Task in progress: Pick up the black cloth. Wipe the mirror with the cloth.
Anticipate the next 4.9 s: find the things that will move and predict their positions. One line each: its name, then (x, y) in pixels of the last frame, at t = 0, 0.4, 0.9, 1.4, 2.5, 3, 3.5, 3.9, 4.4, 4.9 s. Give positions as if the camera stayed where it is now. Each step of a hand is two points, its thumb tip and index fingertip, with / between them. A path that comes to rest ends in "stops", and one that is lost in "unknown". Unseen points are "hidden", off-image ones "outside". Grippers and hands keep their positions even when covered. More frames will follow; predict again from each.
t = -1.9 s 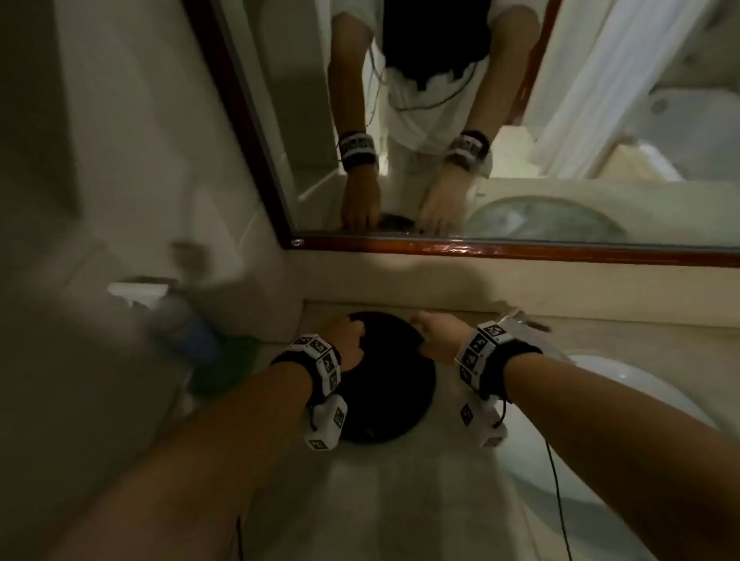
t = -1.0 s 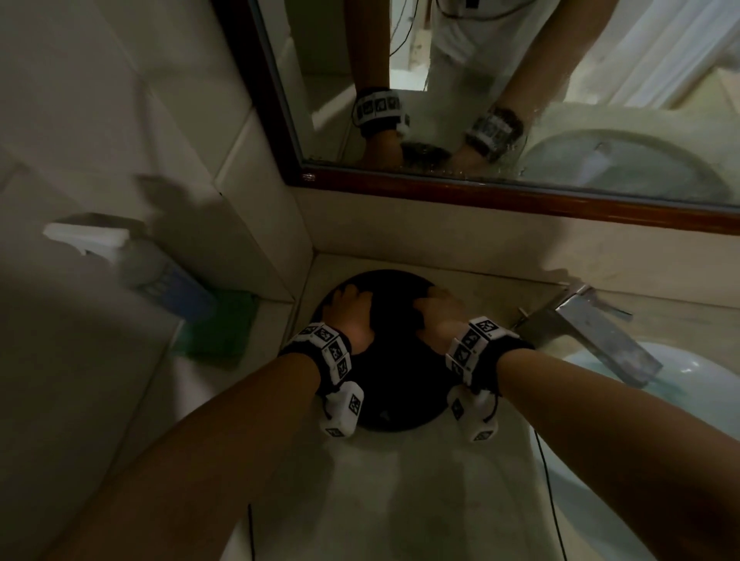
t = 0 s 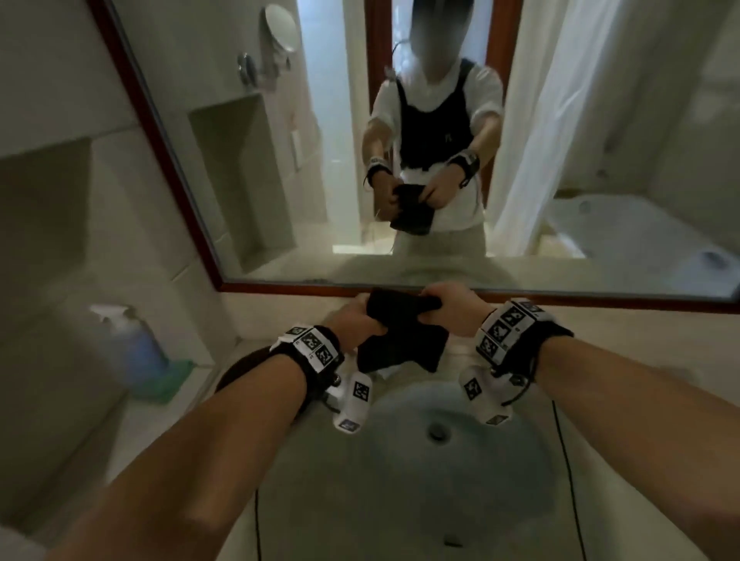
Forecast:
black cloth: (404, 331) (647, 265) outside outside outside outside outside outside outside outside
left hand: (393, 332)/(393, 312) (603, 249)/(619, 229) outside outside outside outside outside outside outside outside
right hand: (421, 318)/(419, 311) (669, 230)/(678, 231) outside outside outside outside outside outside outside outside

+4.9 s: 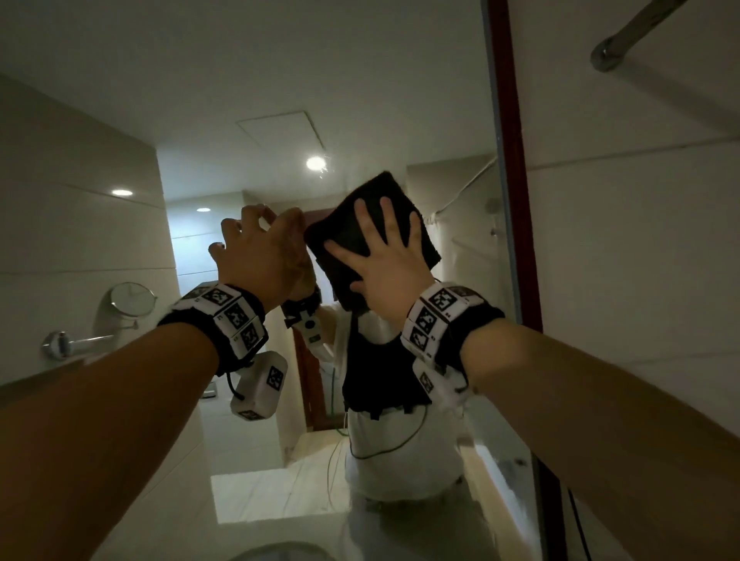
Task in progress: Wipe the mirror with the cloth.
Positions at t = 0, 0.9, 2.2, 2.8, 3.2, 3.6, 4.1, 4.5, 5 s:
black cloth: (371, 237) (373, 230) (400, 131) (446, 155) (387, 109) (373, 183) (427, 286) (444, 203) (448, 204)
left hand: (296, 272)/(294, 216) (299, 266)/(292, 215) (289, 249)/(284, 193) (293, 248)/(286, 190) (288, 250)/(284, 194) (296, 264)/(285, 190) (306, 288)/(303, 226) (312, 285)/(301, 230) (316, 287)/(300, 233)
right hand: (352, 285)/(327, 234) (351, 276)/(333, 221) (366, 167)/(361, 117) (407, 184)/(408, 133) (352, 144)/(345, 92) (355, 240)/(330, 192) (400, 330)/(382, 281) (412, 236)/(407, 187) (412, 238)/(410, 187)

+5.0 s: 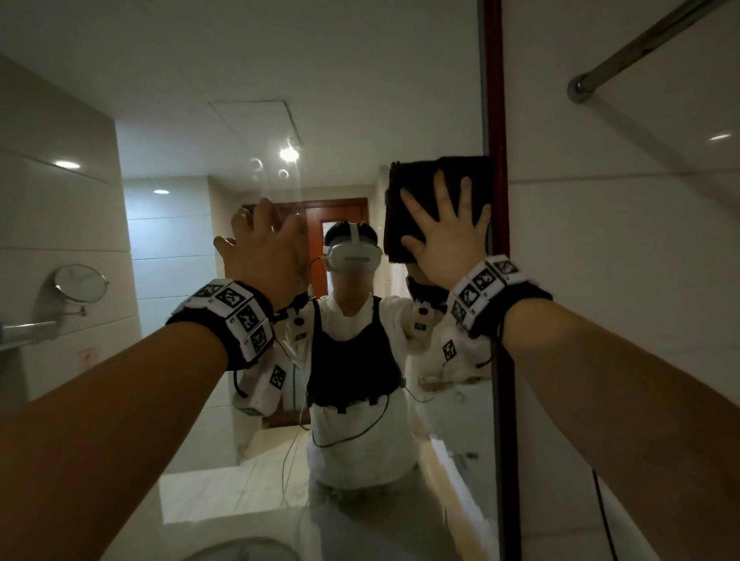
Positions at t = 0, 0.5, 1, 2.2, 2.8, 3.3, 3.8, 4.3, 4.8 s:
black cloth: (438, 209) (445, 309) (432, 180) (433, 237) (447, 281) (454, 320) (459, 337) (457, 352) (363, 374)
left hand: (307, 280)/(294, 226) (309, 284)/(297, 226) (307, 284)/(298, 227) (305, 309)/(308, 257) (311, 318)/(312, 256) (299, 356)/(300, 291) (299, 354)/(301, 290) (302, 381)/(303, 313) (304, 377)/(301, 309)
right hand: (402, 239)/(404, 190) (412, 338)/(410, 293) (394, 207)/(396, 159) (406, 271)/(398, 221) (417, 310)/(417, 262) (443, 332)/(446, 298) (450, 350)/(456, 301) (435, 371)/(444, 317) (356, 396)/(354, 341)

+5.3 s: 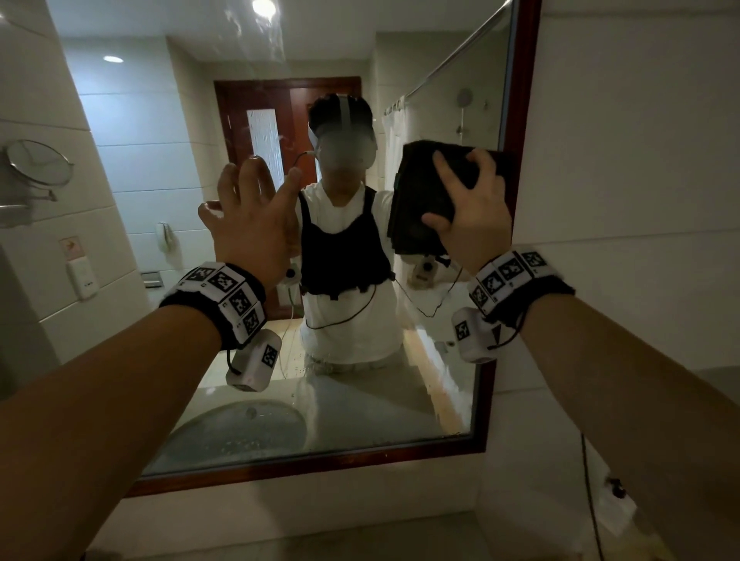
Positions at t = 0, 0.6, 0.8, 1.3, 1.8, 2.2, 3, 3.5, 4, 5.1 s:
black cloth: (447, 198) (451, 260) (446, 299) (399, 259) (399, 156) (383, 248) (381, 222) (457, 172) (455, 245) (398, 324)
left hand: (284, 256)/(290, 175) (285, 256)/(289, 175) (283, 257)/(290, 175) (288, 250)/(288, 173) (287, 253)/(287, 174) (286, 256)/(288, 173) (292, 253)/(290, 174) (287, 250)/(290, 174) (293, 276)/(293, 219) (302, 322)/(286, 267)
right hand: (425, 214)/(440, 156) (434, 277)/(445, 226) (427, 314)/(438, 268) (380, 277)/(385, 224) (374, 181)/(383, 111) (371, 271)/(370, 214) (355, 252)/(355, 194) (425, 194)/(446, 134) (436, 260)/(439, 215) (385, 346)/(380, 305)

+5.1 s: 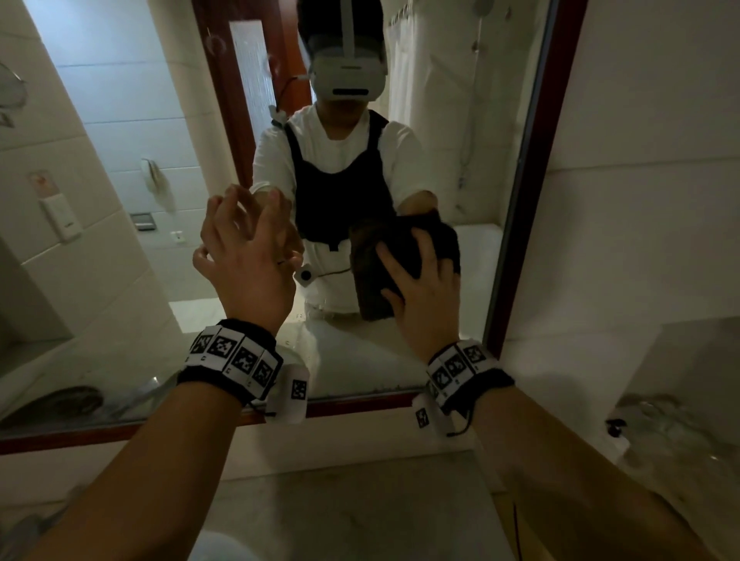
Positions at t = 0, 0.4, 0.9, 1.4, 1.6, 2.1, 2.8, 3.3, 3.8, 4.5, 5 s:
black cloth: (405, 265) (445, 225) (465, 169) (449, 286) (449, 238) (460, 192) (449, 319) (441, 249) (455, 317) (455, 317) (434, 323)
left hand: (293, 262)/(271, 195) (291, 261)/(271, 194) (291, 263)/(270, 193) (292, 265)/(269, 195) (292, 265)/(269, 195) (289, 266)/(270, 195) (309, 320)/(295, 265) (308, 323)/(296, 266) (310, 318)/(295, 266) (307, 341)/(288, 295) (307, 336)/(290, 292)
right hand: (389, 290)/(383, 244) (419, 246)/(427, 194) (434, 194)/(450, 132) (428, 306)/(436, 264) (424, 261)/(429, 211) (428, 216)/(440, 157) (432, 337)/(437, 302) (416, 271)/(424, 223) (447, 340)/(445, 303) (441, 329)/(458, 301) (412, 332)/(432, 306)

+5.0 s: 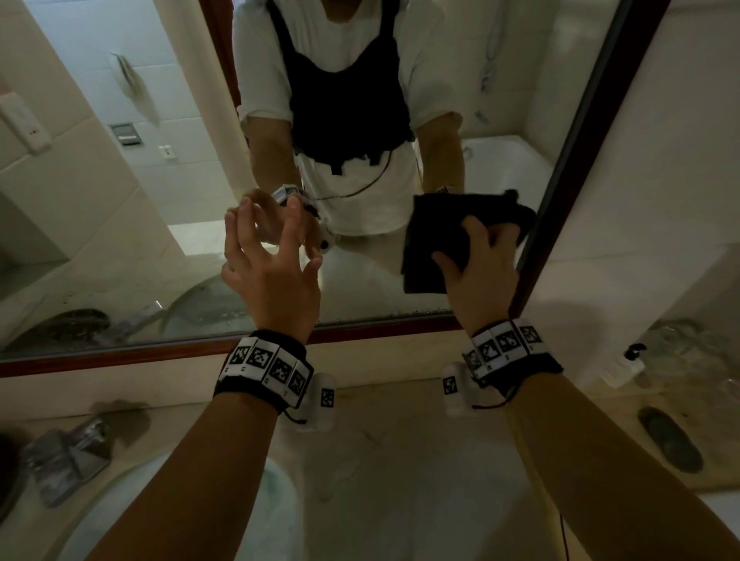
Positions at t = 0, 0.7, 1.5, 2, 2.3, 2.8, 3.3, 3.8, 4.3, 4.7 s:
black cloth: (464, 242) (443, 246) (308, 80) (292, 216) (406, 196) (324, 166) (410, 83) (503, 157) (483, 235) (480, 249)
left hand: (313, 257)/(289, 202) (288, 261)/(275, 203) (208, 225)/(169, 156) (179, 224)/(143, 147) (229, 230)/(196, 162) (205, 235)/(188, 165) (244, 227)/(208, 155) (312, 254)/(285, 187) (310, 258)/(282, 185) (309, 266)/(286, 199)
right hand: (436, 253)/(462, 221) (420, 264)/(438, 231) (295, 127)/(270, 49) (305, 255)/(256, 220) (400, 216)/(372, 182) (324, 201)/(288, 151) (386, 116)/(389, 38) (475, 171)/(513, 120) (468, 256)/(495, 221) (463, 271)/(493, 234)

